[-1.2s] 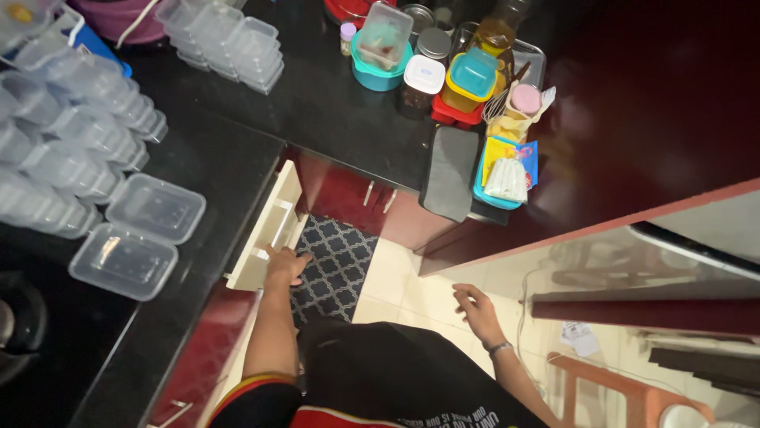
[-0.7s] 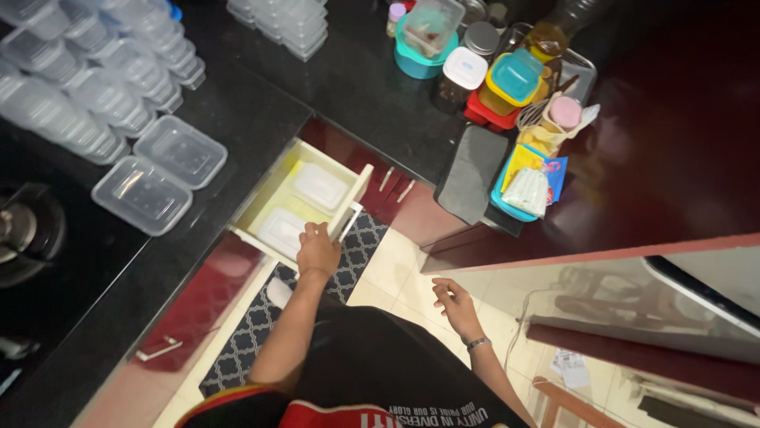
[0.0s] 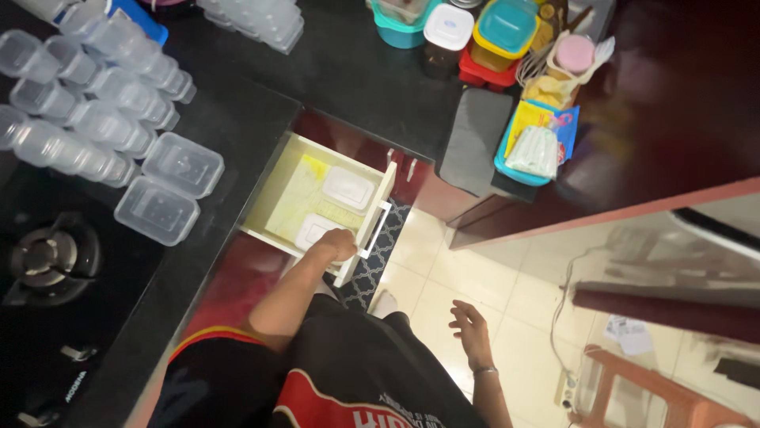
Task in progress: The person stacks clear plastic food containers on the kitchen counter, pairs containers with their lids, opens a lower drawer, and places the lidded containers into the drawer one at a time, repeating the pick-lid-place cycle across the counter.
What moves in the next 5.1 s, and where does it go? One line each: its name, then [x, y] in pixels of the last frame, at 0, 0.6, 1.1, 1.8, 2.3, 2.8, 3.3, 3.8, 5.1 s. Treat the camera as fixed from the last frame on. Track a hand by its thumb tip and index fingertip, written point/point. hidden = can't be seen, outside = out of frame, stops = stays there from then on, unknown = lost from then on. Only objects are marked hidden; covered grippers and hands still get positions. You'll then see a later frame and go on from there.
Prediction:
cream kitchen drawer: [321, 204] [301, 201] [280, 187] stops
clear rectangular plastic container: [348, 188] [348, 188] [348, 188] [348, 188] [340, 188] [333, 183] [316, 217] [319, 264] [351, 158]
left hand: [352, 249]/[346, 247] [340, 247]/[343, 245] [300, 228]/[299, 222] [336, 188]/[329, 178] [333, 185]/[326, 174] [320, 180]/[315, 171] [281, 204]/[296, 198] [294, 249]/[317, 237] [168, 207]/[165, 189]
right hand: [455, 311]/[453, 303] [421, 298]/[419, 293] [374, 282]/[376, 278] [336, 275]/[342, 271] [336, 275]/[343, 271] [340, 282]/[346, 278] [330, 231]/[330, 226] [314, 313]/[320, 311] [307, 178]/[314, 178]

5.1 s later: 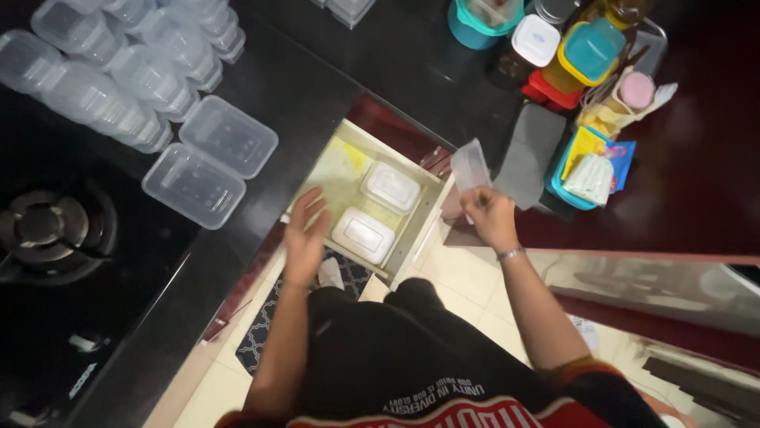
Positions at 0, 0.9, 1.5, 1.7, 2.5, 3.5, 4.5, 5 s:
clear rectangular plastic container: [470, 176] [431, 108] [434, 102] [450, 104] stops
clear rectangular plastic lid: [363, 235] [363, 235] [363, 235] [363, 235] [378, 236] [377, 227] [350, 203] [360, 192]
left hand: [326, 214]/[317, 191] [239, 279]/[229, 266] [270, 244]/[258, 230] [315, 221]/[307, 210] [377, 226]/[380, 214] [353, 214]/[355, 210] [304, 211]/[297, 198] [309, 204]/[304, 193]
right hand: [465, 199]/[467, 199] [420, 134]/[421, 130] [420, 130]/[426, 117] [440, 147]/[451, 131] [495, 273]/[498, 264] [481, 271]/[481, 264] [443, 256]/[432, 254] [427, 240]/[414, 237]

